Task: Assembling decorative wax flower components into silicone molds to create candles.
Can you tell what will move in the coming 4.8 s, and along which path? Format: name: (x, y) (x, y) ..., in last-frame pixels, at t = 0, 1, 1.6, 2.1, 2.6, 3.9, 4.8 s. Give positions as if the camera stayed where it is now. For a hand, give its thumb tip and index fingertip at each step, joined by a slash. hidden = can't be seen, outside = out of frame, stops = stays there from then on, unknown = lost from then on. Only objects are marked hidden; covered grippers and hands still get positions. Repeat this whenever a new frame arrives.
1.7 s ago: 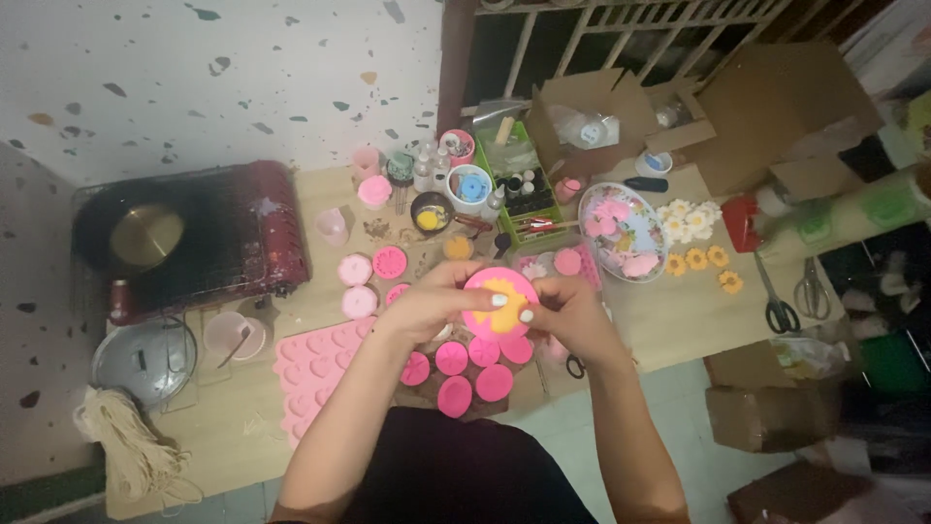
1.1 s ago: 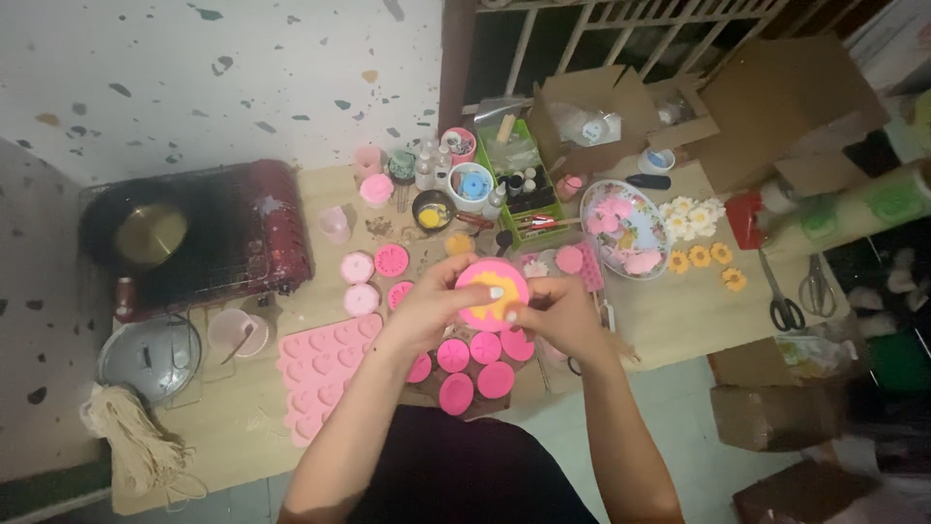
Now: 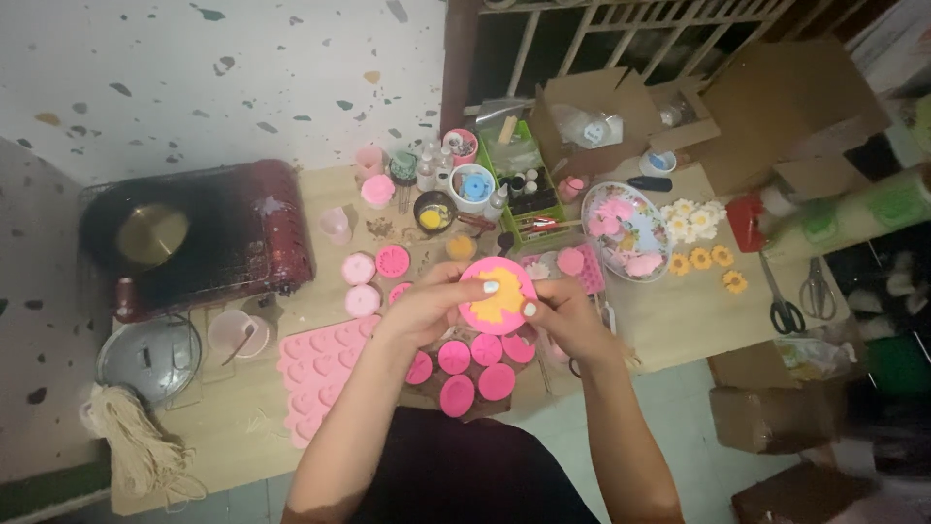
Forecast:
round pink silicone mold: (496, 295) (498, 296) (504, 285) (506, 299) (505, 311) (499, 306) (437, 301)
yellow wax flower: (496, 295) (496, 295) (505, 295) (506, 300) (505, 311) (592, 293) (696, 317)
left hand: (488, 286)/(501, 275) (484, 281)/(498, 273) (494, 275)/(503, 273) (478, 271)/(496, 274) (477, 286)/(494, 297) (484, 304)/(486, 303) (429, 299)/(421, 299)
right hand: (522, 307)/(515, 311) (518, 329)/(507, 313) (497, 319)/(529, 271) (481, 327)/(550, 262) (482, 337)/(542, 272) (624, 297)/(594, 267) (702, 322)/(694, 320)

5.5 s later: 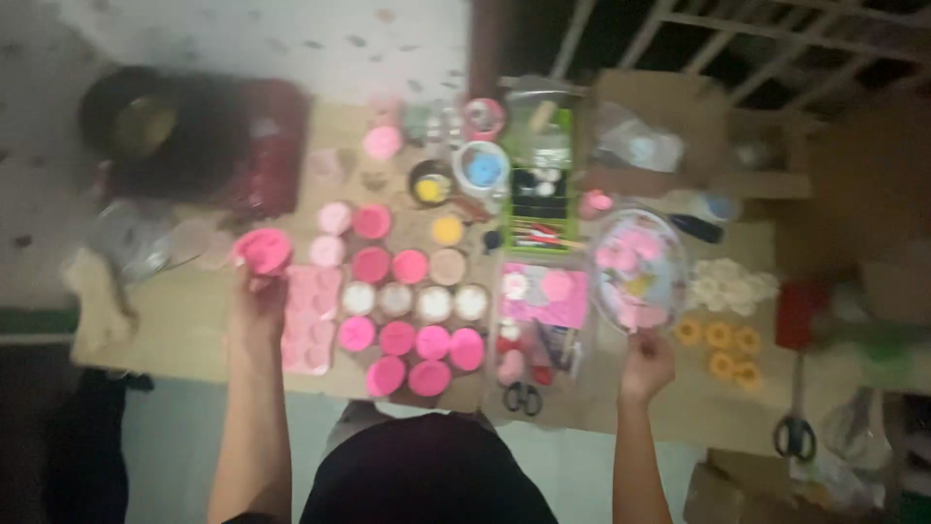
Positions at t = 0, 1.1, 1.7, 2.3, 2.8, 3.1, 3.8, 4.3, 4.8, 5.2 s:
round pink silicone mold: (263, 252) (55, 366) (28, 335) outside outside outside outside outside (274, 255) (387, 222)
short white candle wick: hidden hidden (171, 332) (91, 305) (146, 321) (150, 322) (113, 325) (124, 324) hidden hidden
left hand: (235, 263)/(245, 265) (58, 386)/(72, 378) (47, 354)/(60, 347) (64, 297)/(89, 277) (127, 314)/(146, 284) (128, 325)/(140, 294) (141, 318)/(157, 279) (153, 318)/(168, 284) (294, 255)/(312, 246) (314, 305)/(320, 307)
right hand: (639, 331)/(639, 333) (216, 332)/(207, 327) (174, 334)/(171, 326) (100, 314)/(86, 295) (152, 326)/(147, 315) (158, 327)/(151, 316) (168, 323)/(162, 309) (176, 313)/(172, 303) (356, 260)/(363, 244) (415, 227)/(418, 218)

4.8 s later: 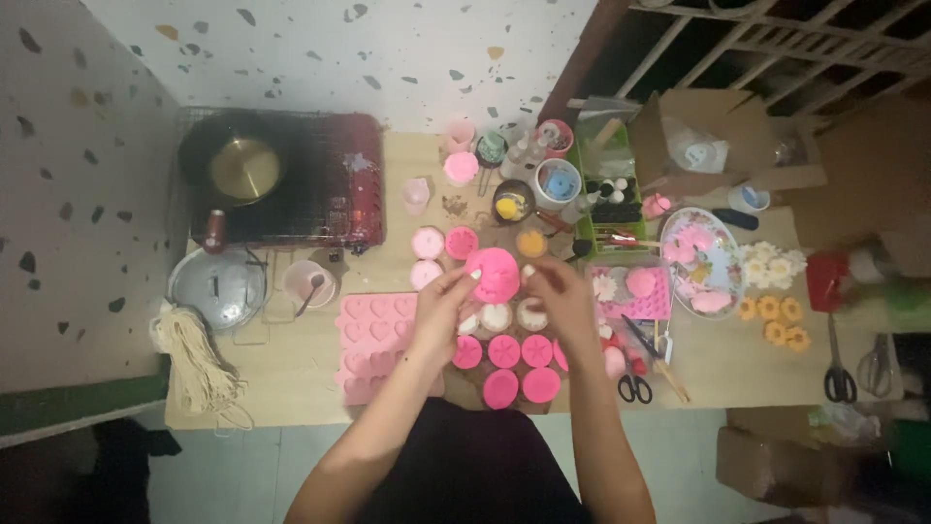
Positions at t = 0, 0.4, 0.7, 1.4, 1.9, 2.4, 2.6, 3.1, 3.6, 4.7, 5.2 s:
round pink silicone mold: (492, 275) (495, 245) stops
round beige silicone mold: (531, 243) (528, 242) (527, 242) (522, 241) (478, 279) (511, 294) (515, 305) (516, 319) (513, 319) (513, 361) (522, 314)
yellow wax flower: (531, 243) (528, 242) (527, 242) (522, 241) (478, 279) (513, 295) (517, 306) (515, 321) (513, 321) (512, 364) (521, 315)
left hand: (472, 276)/(477, 268) (436, 327)/(437, 328) (364, 455)/(363, 449) unknown
right hand: (532, 276)/(532, 262) (507, 247)/(506, 239) (502, 239)/(497, 230) (507, 252)/(536, 254) (501, 309)/(502, 274) (524, 322)/(520, 303) (533, 335)/(526, 320) (530, 342)/(533, 326) (533, 355)/(531, 339) (551, 344)/(539, 345) (543, 320)/(546, 321)

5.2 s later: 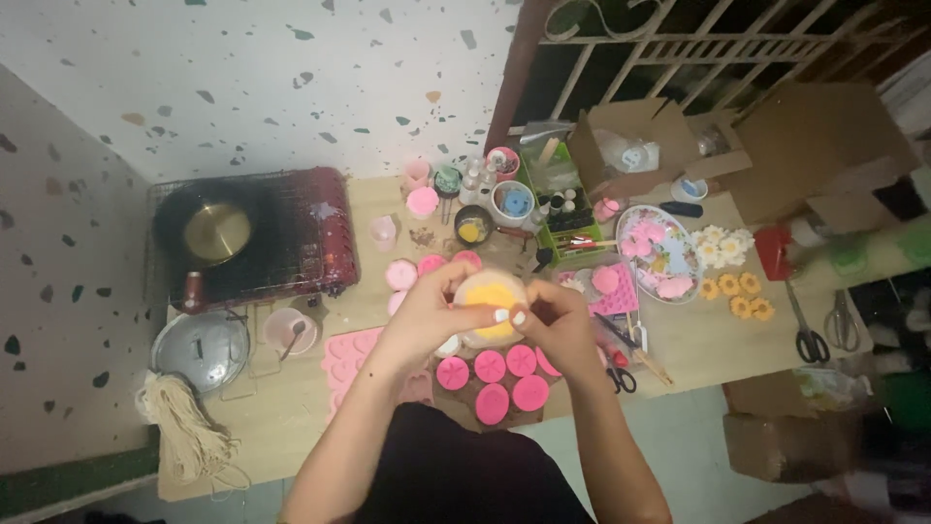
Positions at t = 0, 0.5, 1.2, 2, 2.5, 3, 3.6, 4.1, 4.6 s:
round beige silicone mold: (490, 309) (499, 326) (500, 325) (504, 310) (496, 312) (494, 320) (502, 305) (494, 309) (483, 315)
left hand: (499, 316)/(495, 293) (496, 333)/(510, 309) (499, 333)/(513, 306) (502, 308)/(513, 289) (494, 305)/(505, 297) (485, 308)/(500, 302) (482, 287)/(495, 288) (466, 286)/(483, 287) (450, 291)/(468, 295)
right hand: (512, 313)/(517, 314) (533, 309)/(516, 310) (536, 312)/(521, 320) (537, 315)/(523, 304) (512, 342)/(506, 326) (513, 349)/(507, 325) (484, 341)/(518, 282) (475, 342)/(535, 274) (467, 350)/(520, 286)

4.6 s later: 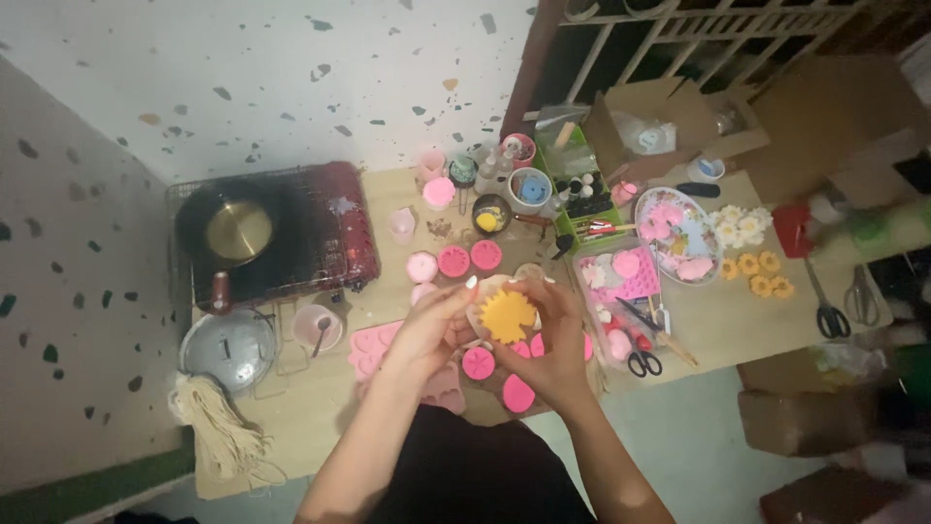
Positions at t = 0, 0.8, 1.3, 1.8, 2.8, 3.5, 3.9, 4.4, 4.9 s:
round beige silicone mold: (503, 310) (469, 292) (427, 323) (387, 354) (225, 427) (264, 390) (365, 332) (465, 312) (488, 305)
yellow wax flower: (508, 316) (741, 267) (750, 298) (736, 289) stops
short white candle wick: hidden hidden hidden hidden hidden (336, 396) (383, 340) (477, 324) (489, 325)
left hand: (469, 286)/(486, 289) (463, 283)/(469, 278) unknown
right hand: (489, 345)/(543, 281) (713, 292)/(691, 274) (724, 309)/(717, 314) (722, 317)/(720, 315) (346, 409)/(340, 409) (339, 397)/(334, 390) (391, 345)/(382, 319) (479, 333)/(508, 292) (498, 329)/(499, 316)

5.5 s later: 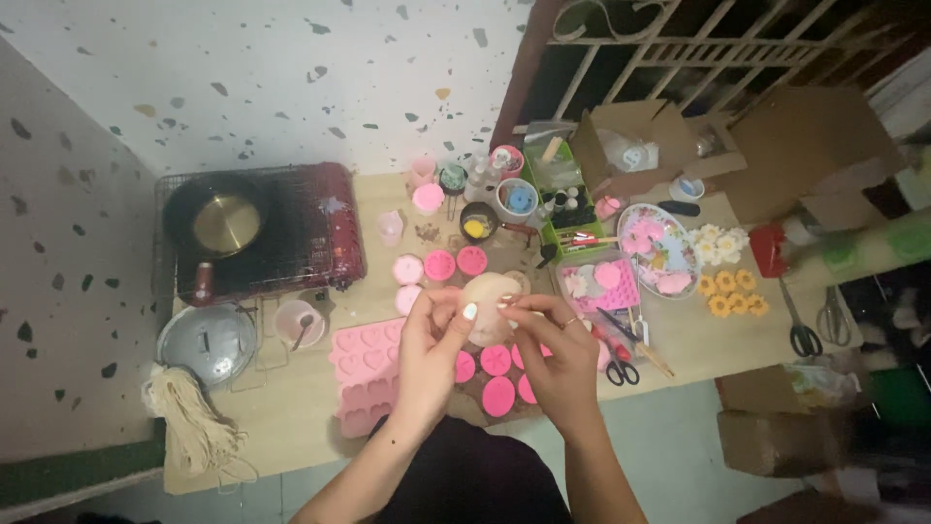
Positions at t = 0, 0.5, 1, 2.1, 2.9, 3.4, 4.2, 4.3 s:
round beige silicone mold: (490, 307) (497, 307) (500, 305) (503, 315) (512, 304) (526, 305) (521, 297) (519, 289)
left hand: (469, 308)/(464, 297) (476, 311)/(472, 299) (490, 322)/(485, 307) (497, 327)/(484, 301) (501, 310)/(495, 291) (517, 311)/(511, 292) (511, 296)/(504, 278) (510, 288)/(504, 270)
right hand: (520, 329)/(506, 307) (513, 320)/(549, 289) (508, 322)/(531, 302) (518, 326)/(555, 290) (534, 313)/(551, 260) (533, 313)/(545, 266) (568, 413)/(570, 416) (577, 431)/(587, 435)

